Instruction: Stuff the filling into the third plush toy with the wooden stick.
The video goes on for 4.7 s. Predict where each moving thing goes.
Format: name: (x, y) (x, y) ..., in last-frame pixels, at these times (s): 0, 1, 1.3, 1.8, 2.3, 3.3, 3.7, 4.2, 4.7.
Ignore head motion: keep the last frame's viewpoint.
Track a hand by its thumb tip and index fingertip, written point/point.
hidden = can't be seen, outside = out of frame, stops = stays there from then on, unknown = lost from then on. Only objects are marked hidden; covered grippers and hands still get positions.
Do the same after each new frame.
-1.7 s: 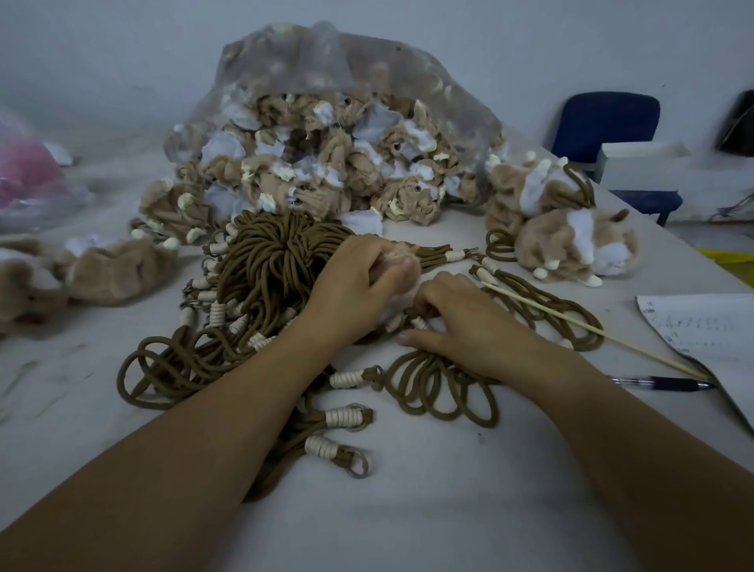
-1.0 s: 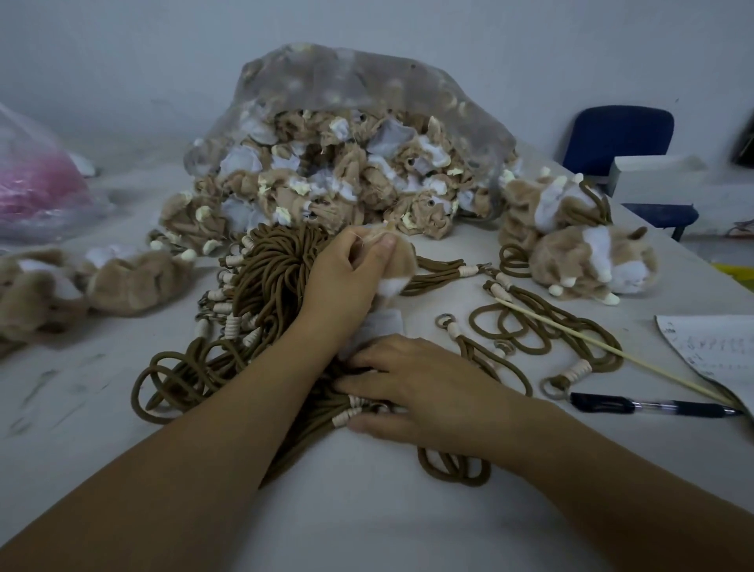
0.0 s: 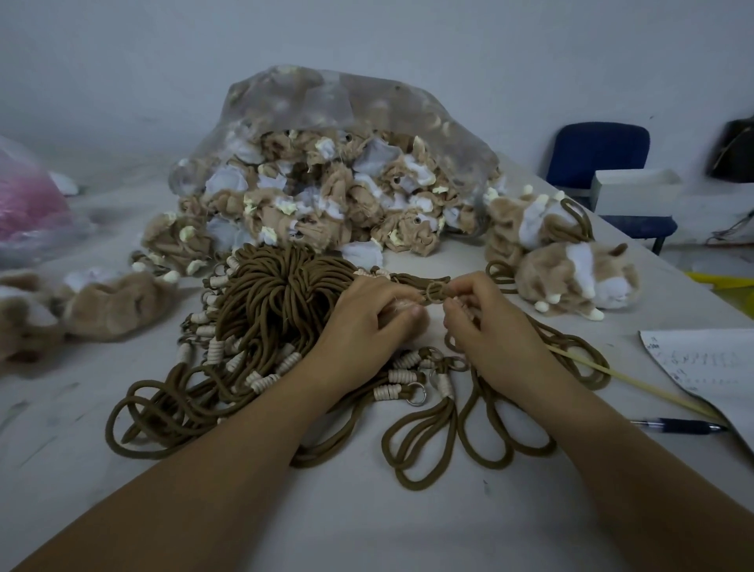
tan and white plush toy: (401, 316) (403, 335) (405, 340) (403, 339) (403, 340) (396, 329) (394, 332) (396, 333) (399, 338)
brown cord lanyard with metal ring: (489, 407) (488, 406) (492, 407) (489, 408) (492, 412) (504, 421) stops
left hand: (418, 304)/(423, 295) (409, 307)/(412, 325) (411, 304)/(413, 325) (404, 301)/(410, 322) (406, 300)/(409, 322) (402, 317)/(411, 310) (406, 322)/(412, 315) (412, 323)/(419, 312) (420, 315)/(416, 318)
right hand: (443, 300)/(443, 294) (413, 323)/(409, 292) (410, 326)/(413, 305) (404, 319)/(409, 297) (402, 319)/(419, 309) (406, 331)/(414, 329) (408, 331)/(414, 334) (410, 327)/(419, 336) (414, 328)/(417, 327)

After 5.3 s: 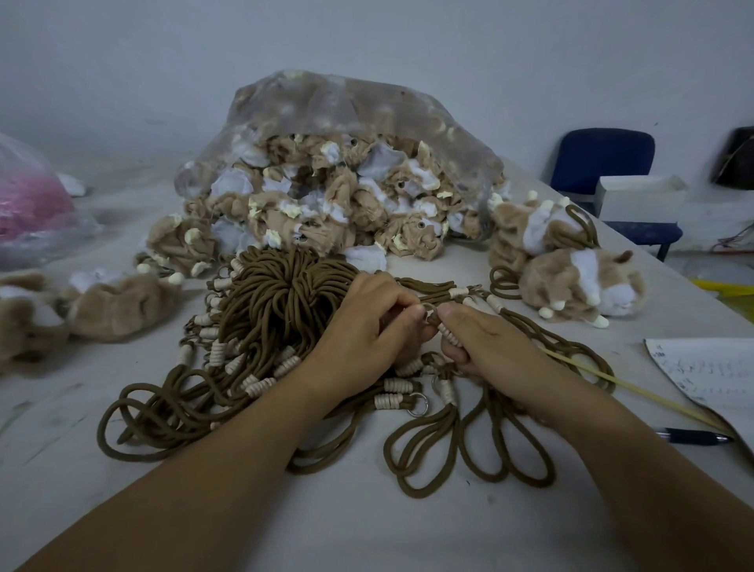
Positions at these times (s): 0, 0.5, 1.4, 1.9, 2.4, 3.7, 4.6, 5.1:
tan and white plush toy: (406, 340) (406, 339) (405, 329) (406, 337) (407, 337) (408, 322) stops
brown cord lanyard with metal ring: (500, 419) (484, 421) (477, 417) (476, 419) (475, 418) (484, 414) stops
left hand: (419, 305)/(416, 314) (417, 302)/(421, 306) (432, 330)/(429, 305) (416, 311)/(426, 304) (419, 312)/(426, 308) (421, 321)/(422, 306) (421, 316)/(409, 305) (426, 323)/(412, 309)
right hand: (438, 299)/(434, 346) (436, 301)/(415, 337) (438, 308)/(436, 335) (433, 307)/(418, 341) (432, 313)/(426, 339) (436, 306)/(451, 331) (442, 300)/(453, 321) (434, 303)/(447, 326)

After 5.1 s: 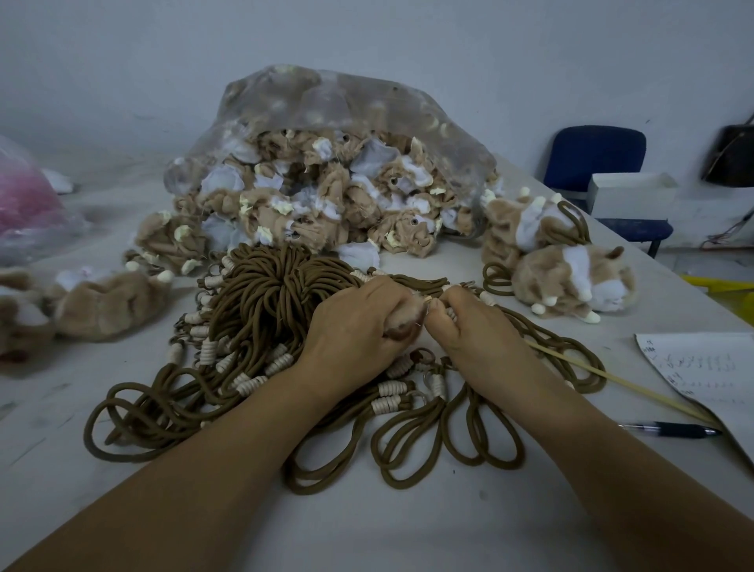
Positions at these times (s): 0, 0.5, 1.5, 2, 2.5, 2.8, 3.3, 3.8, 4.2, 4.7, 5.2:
tan and white plush toy: (403, 316) (401, 312) (401, 327) (414, 317) (425, 293) (436, 300) (429, 305) (432, 315) (425, 302) (395, 285) (428, 274)
brown cord lanyard with metal ring: (478, 410) (476, 409) (476, 412) (481, 407) (464, 390) (456, 367) (469, 372) (484, 381) (486, 377) (475, 392) (475, 382)
left hand: (419, 320)/(405, 305) (415, 316)/(402, 301) (404, 311)/(387, 322) (410, 317)/(402, 297) (430, 323)/(417, 268) (406, 288)/(404, 281) (423, 272)/(429, 278) (394, 264)/(427, 287) (418, 278)/(430, 287) (384, 267)/(409, 286) (422, 281)/(413, 284)
right hand: (427, 299)/(440, 322) (425, 306)/(435, 322) (401, 321)/(403, 307) (439, 292)/(437, 291) (438, 280)/(420, 296) (456, 292)/(442, 297) (450, 285)/(446, 276) (459, 270)/(446, 276) (472, 264)/(458, 271) (404, 324)/(410, 302) (434, 301)/(446, 304)

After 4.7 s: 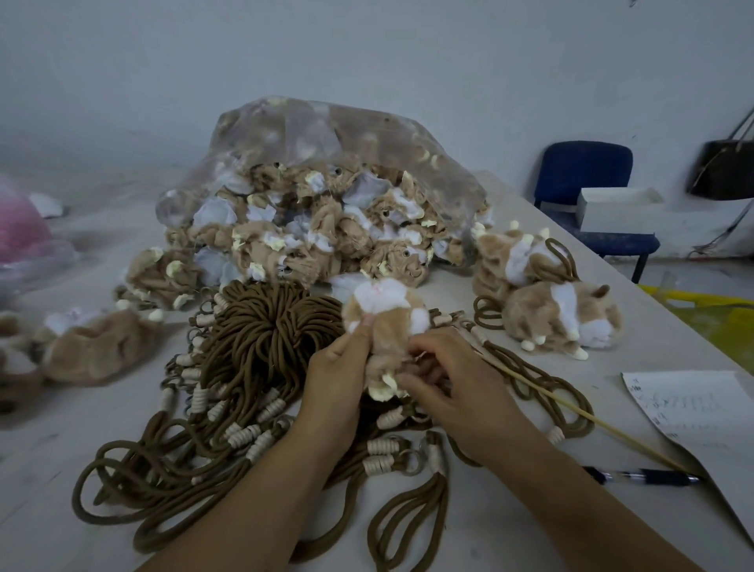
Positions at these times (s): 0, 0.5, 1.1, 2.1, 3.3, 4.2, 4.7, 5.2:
tan and white plush toy: (386, 334) (418, 323) (417, 335) (425, 340) (431, 333) (428, 347) (413, 349) (419, 353)
brown cord lanyard with metal ring: (465, 446) (465, 436) (476, 439) (480, 440) (480, 439) (482, 442) stops
left hand: (375, 315)/(400, 334) (412, 332)/(404, 334) (426, 357)/(419, 358) (435, 364)/(427, 364) (442, 364)/(430, 359) (444, 366)/(439, 358) (404, 336)/(395, 348) (417, 345)/(414, 351)
right hand: (395, 375)/(401, 351) (425, 350)/(437, 352) (435, 340)/(439, 343) (432, 347)/(449, 354) (432, 343)/(450, 356) (445, 337)/(454, 345) (413, 367)/(418, 359) (423, 352)/(428, 346)

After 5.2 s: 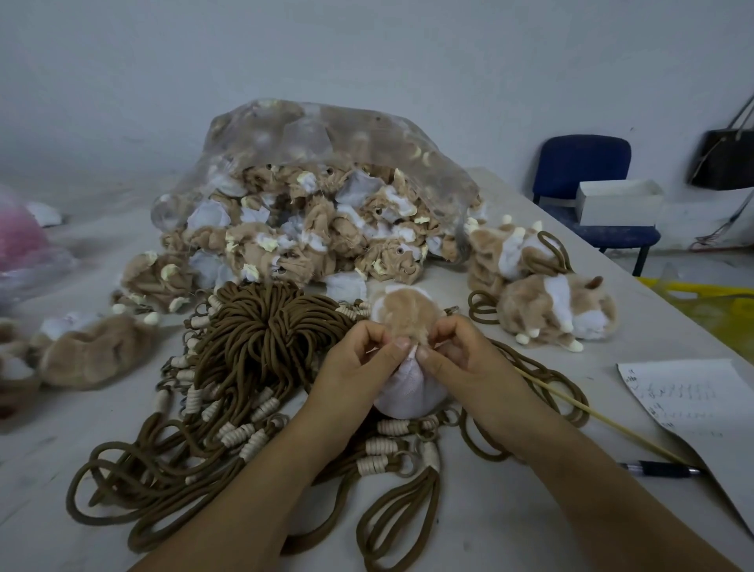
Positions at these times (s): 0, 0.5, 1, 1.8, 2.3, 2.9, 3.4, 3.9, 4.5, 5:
tan and white plush toy: (410, 348) (420, 350) (406, 338) (431, 368) (400, 345) (399, 352) (401, 352) (403, 356) (400, 359) (413, 323)
brown cord lanyard with metal ring: (478, 436) (481, 437) hidden hidden (463, 408) (465, 416) (468, 422) hidden hidden (460, 414)
left hand: (407, 340)/(405, 347) (414, 345)/(406, 355) (403, 337)/(394, 352) (412, 353)/(425, 302) (395, 343)/(392, 356) (404, 336)/(403, 356) (385, 328)/(394, 338) (408, 348)/(431, 350) (403, 348)/(403, 361) (384, 350)/(385, 338)
right hand: (413, 347)/(418, 341) (415, 342)/(420, 351) (393, 360)/(403, 351) (419, 326)/(414, 346) (489, 293)/(436, 294) (404, 356)/(411, 344) (429, 344)/(419, 345) (412, 356)/(417, 342) (414, 360)/(416, 355) (438, 345)/(439, 351)

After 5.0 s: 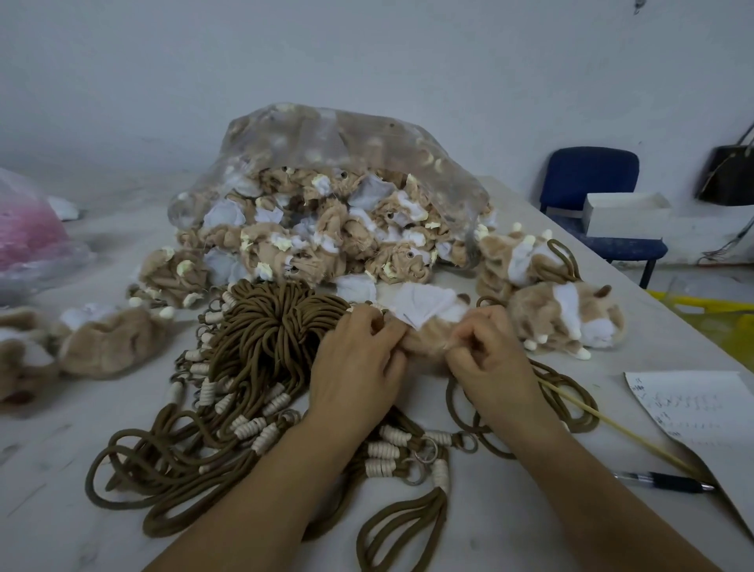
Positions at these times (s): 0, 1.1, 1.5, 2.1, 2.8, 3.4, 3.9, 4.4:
tan and white plush toy: (424, 324) (419, 340) (425, 342) (422, 339) (425, 341) (418, 350) (440, 349) (423, 354)
brown cord lanyard with metal ring: (469, 415) (481, 435) (475, 432) (471, 425) (474, 426) (480, 443) stops
left hand: (395, 350)/(395, 339) (399, 334)/(390, 328) (415, 333)/(412, 342) (425, 343)/(415, 347) (421, 341)/(409, 351) (401, 332)/(396, 352) (439, 356)/(435, 349) (415, 351)/(401, 355)
right hand: (448, 347)/(449, 352) (423, 358)/(433, 354) (431, 340)/(430, 348) (440, 332)/(424, 339) (434, 345)/(440, 356) (412, 361)/(411, 344) (435, 350)/(426, 344) (425, 359)/(418, 355)

